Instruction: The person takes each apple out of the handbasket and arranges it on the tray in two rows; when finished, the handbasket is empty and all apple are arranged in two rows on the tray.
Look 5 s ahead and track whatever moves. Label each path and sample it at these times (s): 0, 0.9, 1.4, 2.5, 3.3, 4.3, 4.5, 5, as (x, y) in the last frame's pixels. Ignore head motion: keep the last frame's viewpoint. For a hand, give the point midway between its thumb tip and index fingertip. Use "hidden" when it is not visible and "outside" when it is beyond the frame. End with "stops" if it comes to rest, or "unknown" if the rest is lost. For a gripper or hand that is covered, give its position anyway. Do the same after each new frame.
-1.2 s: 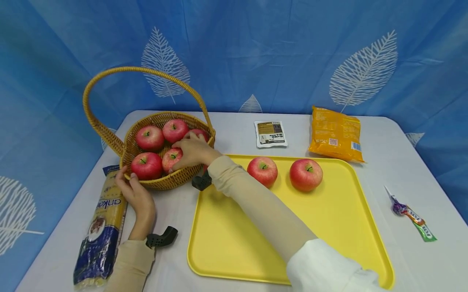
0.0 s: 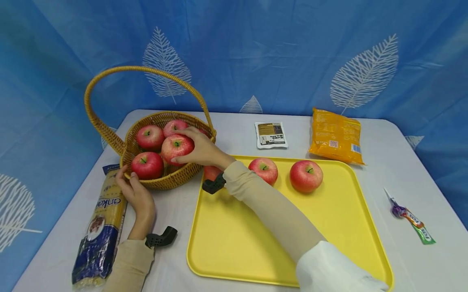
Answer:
red apple: (178, 150) (183, 159) (216, 163) (347, 163) (350, 181) stops
right hand: (174, 144) (174, 162) (209, 168) (346, 161) (351, 179) (354, 178) (357, 175) (355, 173)

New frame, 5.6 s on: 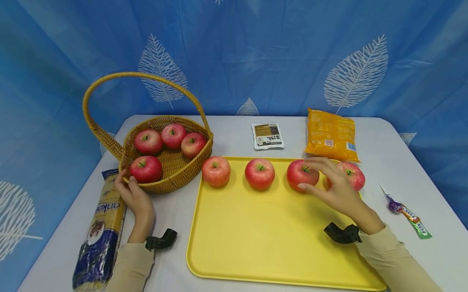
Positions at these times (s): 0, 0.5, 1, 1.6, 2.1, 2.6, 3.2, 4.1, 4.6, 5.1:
red apple: (194, 145) (194, 145) (194, 145) (194, 145) (194, 145) (191, 145) (191, 146) (187, 152) stops
right hand: (304, 178) (253, 178) (216, 169) (193, 148) (184, 141) (180, 137) (183, 141) (179, 148) (177, 150) (176, 155)

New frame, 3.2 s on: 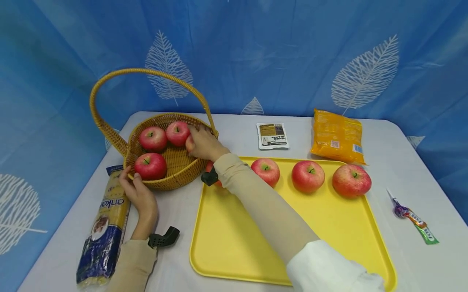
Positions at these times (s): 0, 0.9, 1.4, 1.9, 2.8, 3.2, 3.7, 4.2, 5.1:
red apple: (195, 144) (191, 150) (191, 150) (191, 150) (187, 147) (189, 143) (199, 164) (215, 208) (214, 223)
right hand: (187, 139) (184, 146) (181, 148) (180, 153) (178, 145) (180, 139) (193, 168) (211, 219) (211, 234)

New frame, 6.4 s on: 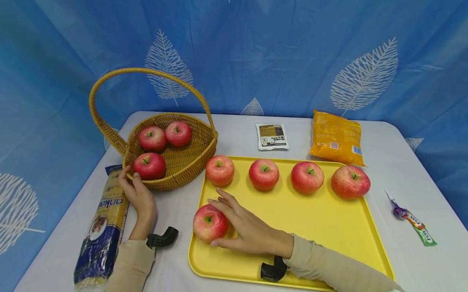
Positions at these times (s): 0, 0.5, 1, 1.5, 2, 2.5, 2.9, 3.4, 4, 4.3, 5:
right hand: (211, 223) (209, 213) (191, 190) (162, 163) (154, 148) (155, 135) (153, 137) (152, 148) (148, 156) (147, 159) (142, 160)

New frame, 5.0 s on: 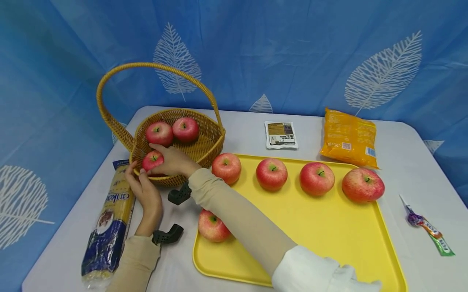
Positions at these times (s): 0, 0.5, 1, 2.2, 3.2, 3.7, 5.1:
red apple: (156, 163) (156, 164) (156, 162) (169, 150) (201, 171) (244, 195) (275, 229)
right hand: (148, 157) (146, 160) (146, 156) (166, 139) (200, 164) (243, 197) (274, 231)

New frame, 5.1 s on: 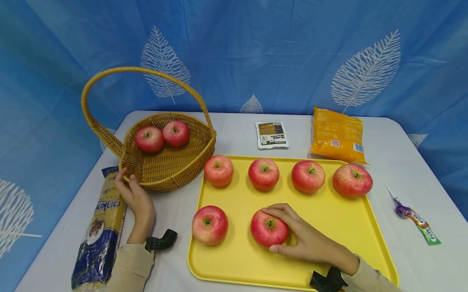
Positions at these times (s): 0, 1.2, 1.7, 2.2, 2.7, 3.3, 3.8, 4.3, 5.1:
right hand: (269, 230) (274, 228) (274, 229) (277, 227) (281, 214) (247, 181) (212, 165) (185, 152) (175, 132)

